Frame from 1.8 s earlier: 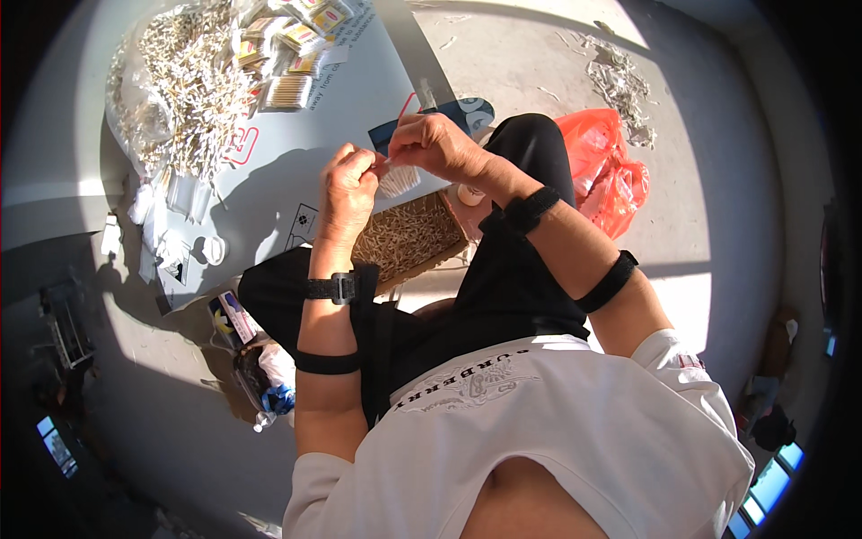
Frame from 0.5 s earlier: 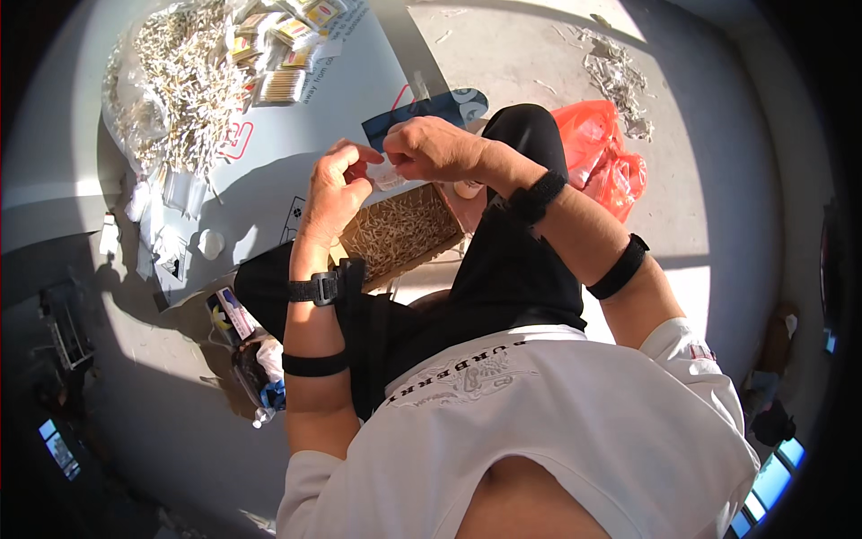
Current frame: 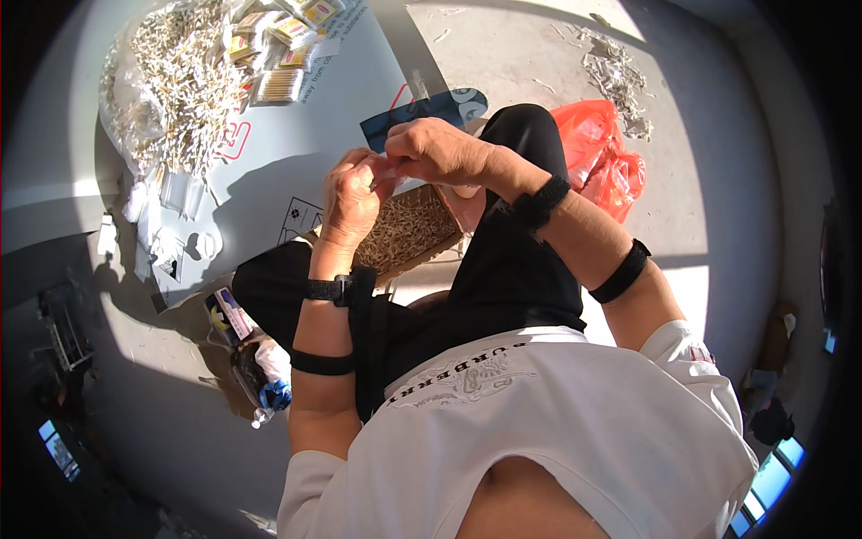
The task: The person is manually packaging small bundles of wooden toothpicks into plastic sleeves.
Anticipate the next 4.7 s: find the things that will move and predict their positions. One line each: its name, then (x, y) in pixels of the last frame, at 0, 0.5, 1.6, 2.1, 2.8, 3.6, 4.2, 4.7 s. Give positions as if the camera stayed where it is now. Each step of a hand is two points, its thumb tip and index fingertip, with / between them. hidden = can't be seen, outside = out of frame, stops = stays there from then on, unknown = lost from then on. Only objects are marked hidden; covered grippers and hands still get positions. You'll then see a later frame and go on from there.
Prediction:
left hand: (396, 180)/(391, 166) (392, 178)/(385, 174) (364, 176)/(368, 166) (368, 182)/(368, 172) (367, 173)/(367, 171) (367, 178)/(369, 175) (379, 179)/(376, 175) (373, 175)/(369, 173)
right hand: (397, 177)/(401, 164) (400, 174)/(401, 167) (401, 165)/(404, 156) (400, 164)/(405, 155) (385, 172)/(383, 162) (410, 165)/(411, 158) stops

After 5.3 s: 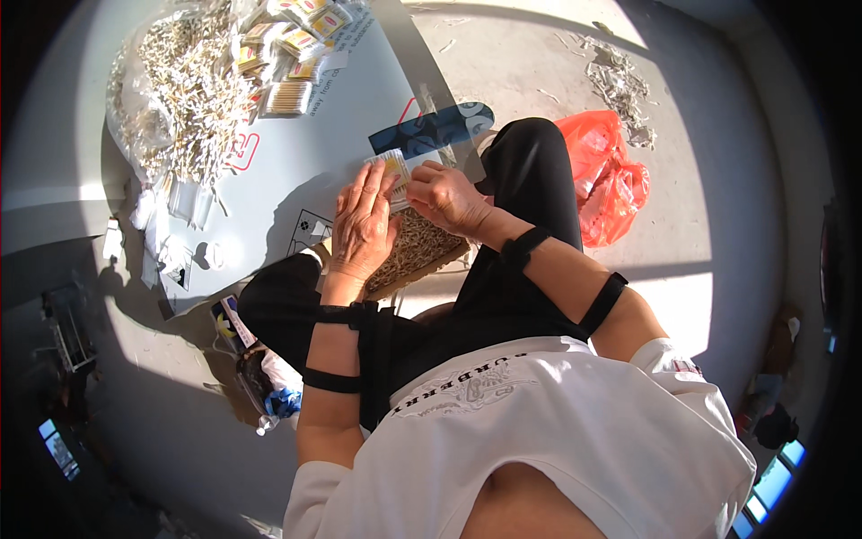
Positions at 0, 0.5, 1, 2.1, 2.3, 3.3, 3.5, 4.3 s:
clear plastic packet of swabs with yellow label: (391, 178) (389, 179) (387, 176) (396, 195) (401, 201) (394, 241) (395, 246) (391, 255)
left hand: (389, 218)/(388, 177) (398, 223)/(397, 183) (399, 224)/(402, 179) (381, 204)/(372, 199) (399, 223)/(376, 195) (396, 249)/(381, 231) (397, 254)/(380, 239) (393, 267)/(377, 253)
right hand: (413, 203)/(417, 198) (416, 209)/(420, 204) (415, 210)/(417, 204) (405, 209)/(389, 178) (405, 215)/(396, 190) (403, 242)/(384, 220) (403, 250)/(384, 229) (405, 260)/(384, 239)

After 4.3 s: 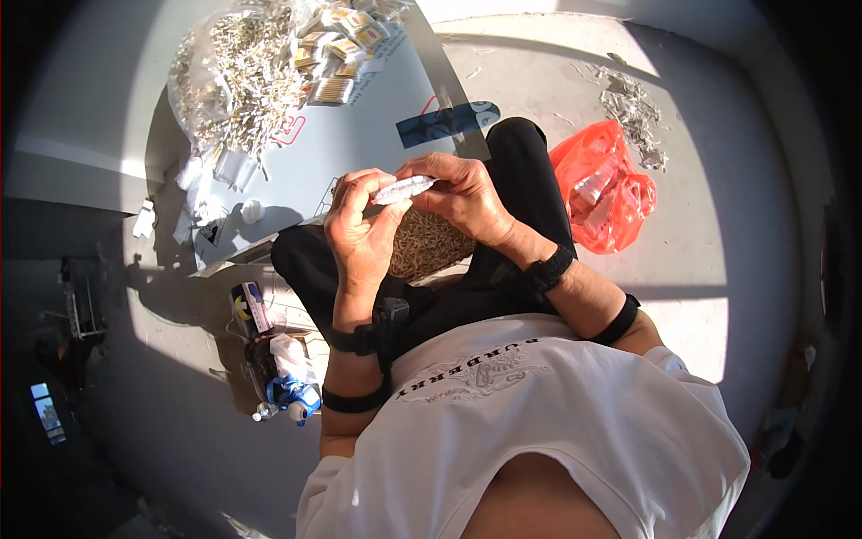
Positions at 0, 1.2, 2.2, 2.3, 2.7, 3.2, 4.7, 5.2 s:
clear plastic packet of swabs with yellow label: (403, 190) (405, 194) (412, 164) (414, 166) (414, 170) (418, 168) (416, 144) (410, 159)
left hand: (404, 201)/(391, 181) (403, 198)/(392, 178) (407, 169)/(405, 153) (410, 170)/(407, 154) (418, 172)/(411, 159) (420, 172)/(412, 160) (421, 183)/(422, 168) (431, 164)/(410, 137)
right hand: (414, 200)/(399, 178) (424, 204)/(398, 173) (411, 155)/(408, 153) (412, 158)/(411, 158) (417, 163)/(417, 162) (427, 165)/(417, 160) (422, 150)/(413, 144) (419, 166)/(403, 140)

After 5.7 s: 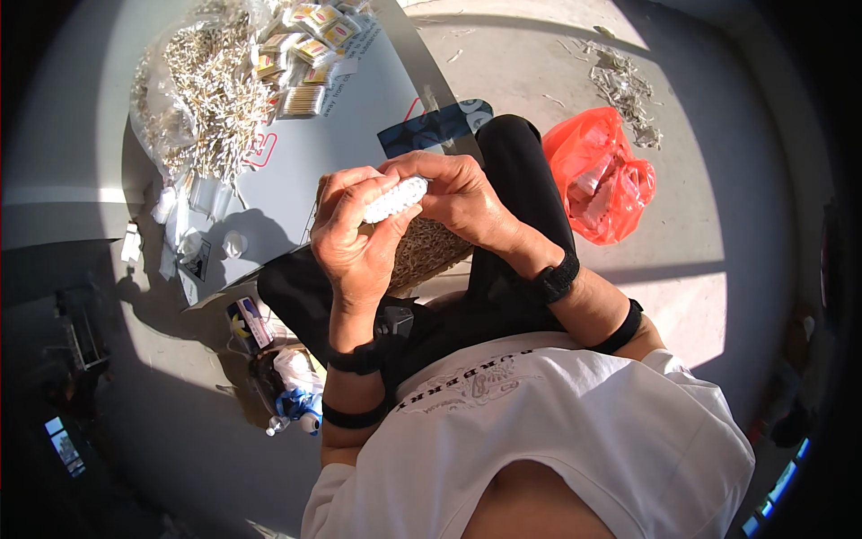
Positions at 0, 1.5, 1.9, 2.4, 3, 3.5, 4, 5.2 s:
clear plastic packet of swabs with yellow label: (395, 201) (391, 211) (394, 214) (392, 215) stops
left hand: (417, 207)/(394, 179) (396, 220)/(384, 195) (395, 229)/(387, 203) (384, 236)/(381, 206) (376, 237)/(369, 212) (368, 234)/(364, 210) (375, 235)/(364, 215) (369, 240)/(359, 217)
right hand: (402, 208)/(383, 180) (395, 219)/(375, 194) (396, 223)/(385, 197) (397, 227)/(385, 202) (388, 234)/(377, 209) (383, 234)/(373, 211) (386, 234)/(373, 209) (392, 228)/(380, 203)

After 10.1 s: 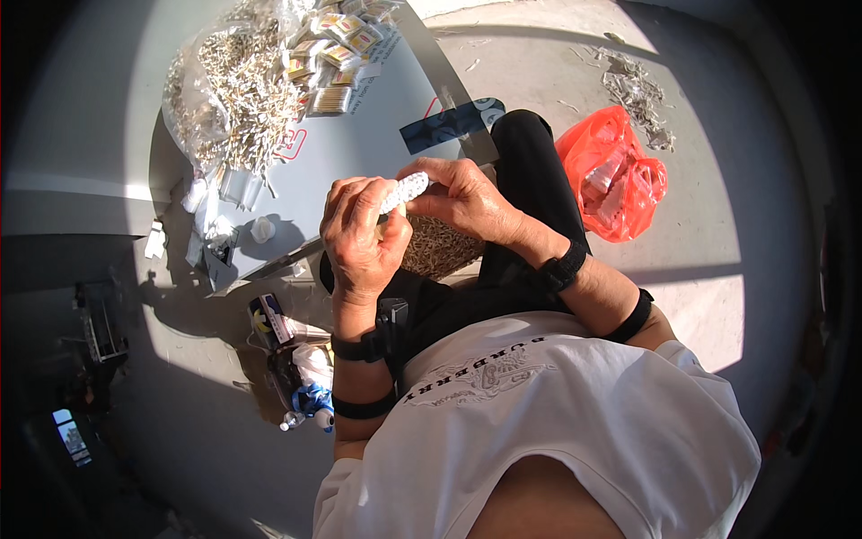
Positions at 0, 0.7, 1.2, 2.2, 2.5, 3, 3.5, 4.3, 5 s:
clear plastic packet of swabs with yellow label: (403, 193) (399, 194) (390, 197) (395, 198) (401, 202) (406, 205) (401, 202) (415, 193) (423, 194)
left hand: (398, 204)/(390, 181) (402, 205)/(391, 179) (405, 200)/(390, 174) (414, 200)/(394, 179) (424, 200)/(405, 181) (422, 203)/(406, 182) (401, 214)/(396, 185) (383, 191)/(383, 179) (382, 198)/(388, 180)
right hand: (407, 207)/(399, 185) (407, 209)/(395, 185) (416, 204)/(394, 179) (412, 218)/(394, 199) (410, 215)/(397, 200) (411, 218)/(400, 203) (409, 222)/(402, 205) (425, 196)/(416, 185) (431, 180)/(417, 166)

